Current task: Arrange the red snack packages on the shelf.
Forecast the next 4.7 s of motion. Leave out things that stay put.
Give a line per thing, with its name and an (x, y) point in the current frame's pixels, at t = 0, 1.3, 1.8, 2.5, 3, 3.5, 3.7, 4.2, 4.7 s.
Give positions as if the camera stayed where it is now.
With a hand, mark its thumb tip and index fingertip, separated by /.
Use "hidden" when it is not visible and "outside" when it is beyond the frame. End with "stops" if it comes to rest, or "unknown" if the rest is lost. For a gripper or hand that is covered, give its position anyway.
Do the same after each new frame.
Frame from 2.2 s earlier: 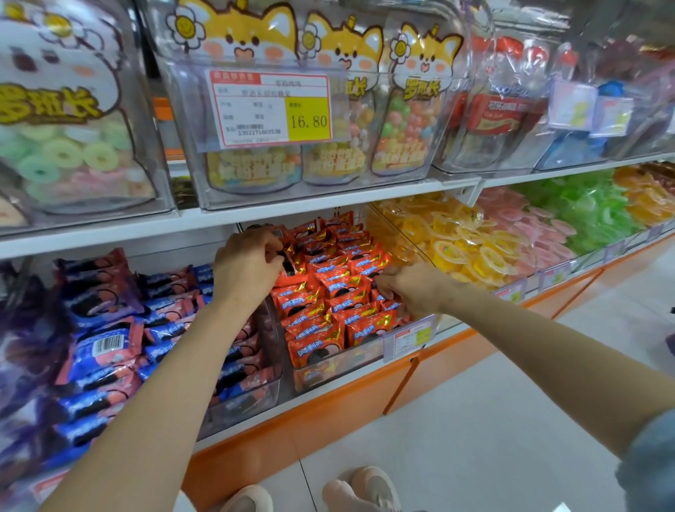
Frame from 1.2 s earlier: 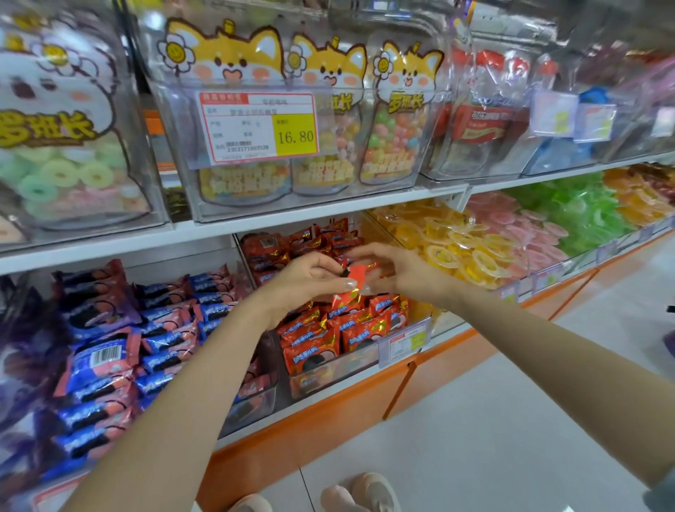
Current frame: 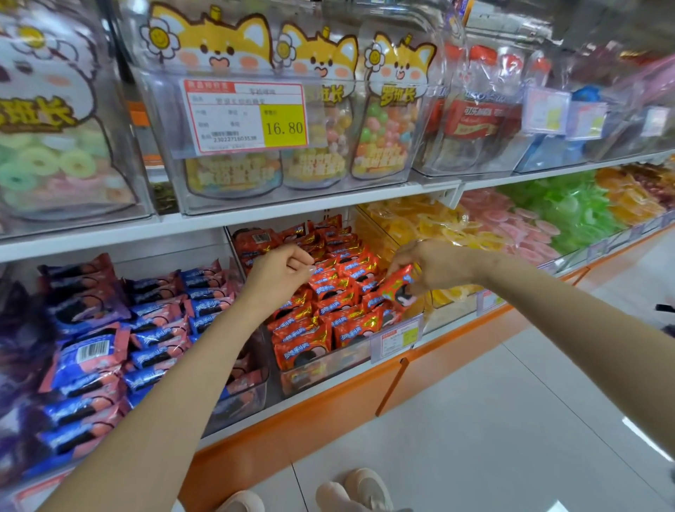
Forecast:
red snack package: (395, 286) (397, 308) (389, 313) (391, 319) stops
red snack package: (256, 241) (256, 241) (256, 241) (256, 241) (259, 239) (287, 228) (348, 232) (370, 282) (379, 304)
left hand: (314, 267)/(315, 263) (376, 305)/(368, 298) (352, 335)/(339, 313) (356, 331)/(357, 314) (247, 270)/(245, 263) (240, 259)/(240, 256) (257, 259)/(257, 257) (310, 351)/(298, 322) (305, 348)/(297, 304)
right hand: (404, 293)/(385, 279) (401, 306)/(380, 296) (392, 318)/(378, 301) (395, 306)/(386, 308) (265, 248)/(263, 220) (282, 237)/(290, 226) (335, 236)/(341, 228) (365, 280)/(369, 275) (370, 294)/(376, 289)

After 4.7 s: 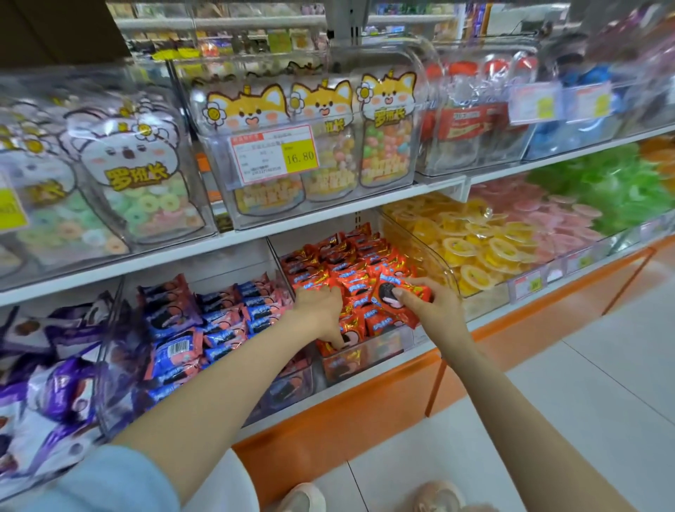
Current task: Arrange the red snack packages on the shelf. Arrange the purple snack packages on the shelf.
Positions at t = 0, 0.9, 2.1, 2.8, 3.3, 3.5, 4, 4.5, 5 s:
red snack package: (401, 292) (379, 310) (364, 314) (388, 319) stops
left hand: (342, 339)/(333, 302) (338, 338)/(329, 298) (339, 344)/(336, 327) (349, 341)/(367, 330) (367, 326)/(383, 311) (374, 320)/(378, 313) (375, 317)/(373, 314) (311, 298)/(315, 289) (307, 308)/(328, 289)
right hand: (393, 286)/(399, 282) (378, 316)/(376, 301) (364, 330)/(351, 330) (413, 308)/(399, 299) (414, 306)/(396, 304) (416, 306)/(399, 303) (421, 308)/(403, 307) (412, 299)/(396, 295) (413, 301)/(397, 297)

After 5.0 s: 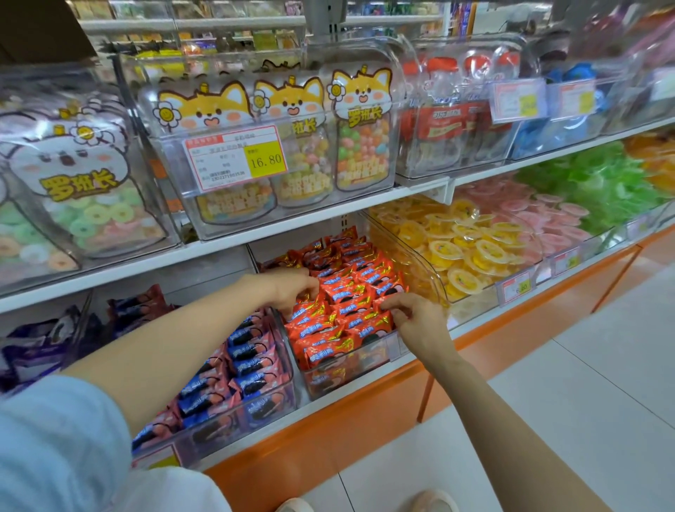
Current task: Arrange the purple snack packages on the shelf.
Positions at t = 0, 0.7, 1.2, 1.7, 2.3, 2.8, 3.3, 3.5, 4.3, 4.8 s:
purple and white snack package: hidden hidden hidden hidden outside outside (25, 355) outside stops
left hand: (290, 318)/(311, 296) (270, 363)/(277, 357) (116, 499)/(123, 484) outside (7, 489)/outside outside outside outside outside outside
right hand: (398, 308)/(382, 304) (375, 309)/(354, 304) (222, 366)/(194, 364) (28, 446)/outside (13, 426)/outside outside (31, 372)/(41, 349) outside outside (29, 443)/(27, 445)

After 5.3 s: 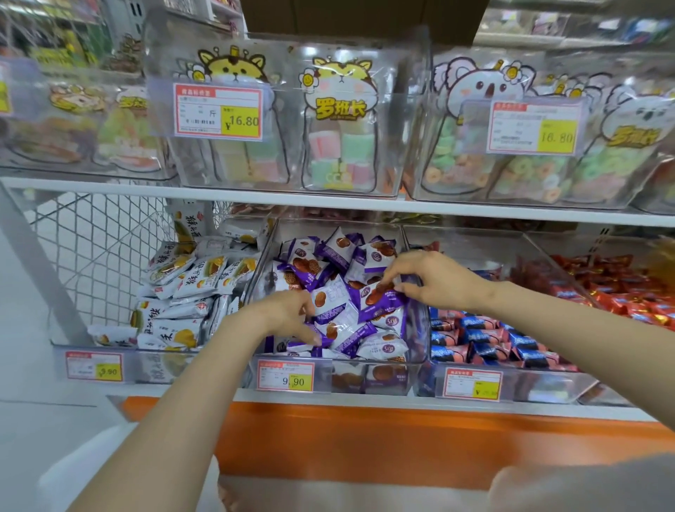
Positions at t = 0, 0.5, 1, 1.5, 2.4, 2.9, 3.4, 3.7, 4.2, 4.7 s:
purple and white snack package: (346, 333) (346, 333) (361, 335) (355, 330) (349, 334) (365, 337) (354, 338) stops
purple and white snack package: (286, 278) (286, 278) (286, 278) (286, 278) (286, 278) (286, 278) (286, 278) (283, 285) (303, 271) (309, 304)
left hand: (320, 340)/(314, 315) (343, 296)/(323, 277) (347, 328)/(364, 321) (364, 328)/(352, 303) (360, 328)/(318, 283) (369, 330)/(350, 296) (361, 319)/(315, 281) (342, 313)/(302, 290) (314, 269)/(303, 278) (318, 326)/(313, 299)
right hand: (396, 285)/(381, 282) (401, 278)/(385, 273) (368, 322)/(354, 303) (364, 284)/(349, 279) (357, 267)/(336, 253) (353, 258)/(350, 238) (336, 273)/(327, 251) (291, 299)/(278, 268) (319, 277)/(313, 266) (296, 267)/(293, 244)

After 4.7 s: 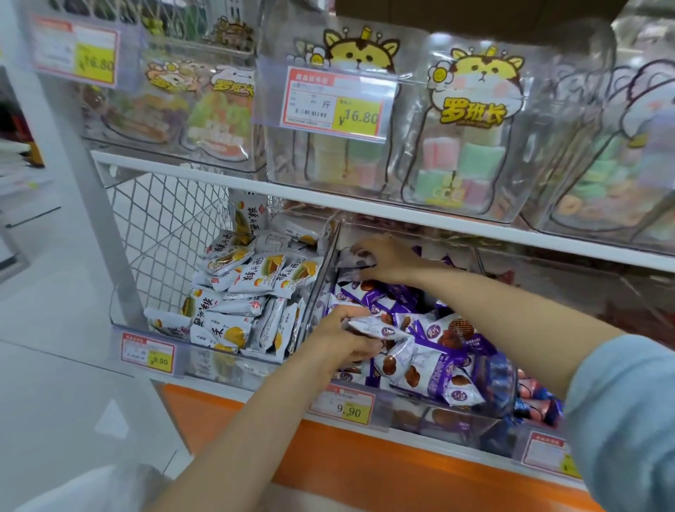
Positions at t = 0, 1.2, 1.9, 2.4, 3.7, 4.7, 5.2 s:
purple and white snack package: (377, 326) (365, 358) (348, 353) stops
purple and white snack package: (355, 259) (360, 270) (371, 265) (330, 269) (365, 269) (365, 268) (366, 286)
purple and white snack package: hidden hidden (451, 292) (451, 292) (463, 313) (459, 295) (377, 248)
left hand: (380, 350)/(375, 318) (359, 340)/(364, 317) (350, 274)/(335, 241) (335, 271)/(323, 255) (374, 261)/(379, 246) (364, 250)/(366, 233) (352, 299)/(355, 286)
right hand: (355, 276)/(353, 251) (363, 267)/(360, 258) (361, 252)/(363, 255) (370, 265)/(365, 260) (453, 352)/(458, 305) (457, 317)/(461, 291) (382, 255)/(382, 237)

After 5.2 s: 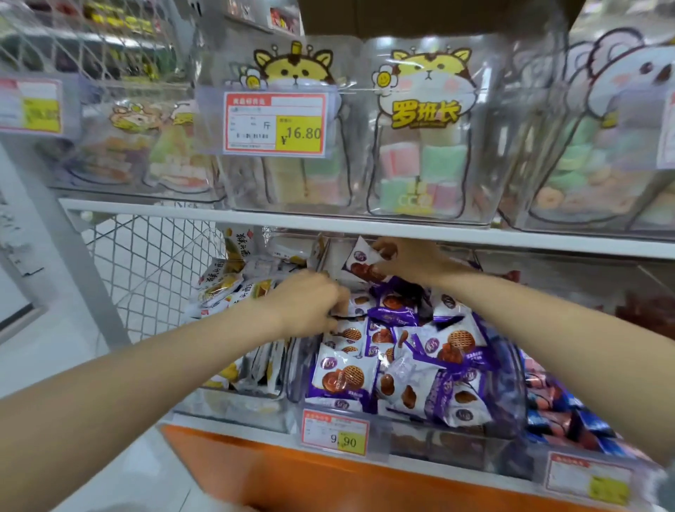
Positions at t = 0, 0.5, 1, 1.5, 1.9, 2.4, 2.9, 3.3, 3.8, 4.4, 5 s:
purple and white snack package: (343, 378) (343, 378) (343, 378) (343, 378) (343, 378) (343, 378) (343, 378) (343, 378) (343, 378) (343, 378) (348, 351)
purple and white snack package: (356, 303) (360, 292) (353, 283) (355, 282) (350, 285) (350, 285) (350, 285) hidden hidden hidden hidden
purple and white snack package: (366, 262) (405, 262) (428, 260) (411, 259) (396, 284) (377, 317) (372, 318) (353, 298) (355, 302) (355, 311) hidden
left hand: (342, 319)/(345, 305) (359, 303)/(360, 277) (352, 281)/(360, 264) (348, 268)/(348, 256) (314, 275)/(317, 260) (329, 299)/(335, 280) (331, 310)/(337, 294) (344, 287)/(340, 275) (327, 274)/(328, 261) (345, 317)/(352, 307) (354, 349)/(359, 325)
right hand: (371, 268)/(371, 249) (416, 263)/(432, 281) (439, 262)/(459, 262) (418, 257)/(432, 261) (354, 285)/(350, 266) (358, 273)/(358, 256) (370, 325)/(376, 305) (358, 299)/(353, 277) (362, 300)/(359, 287) (346, 303)/(354, 289) (401, 264)/(391, 263)

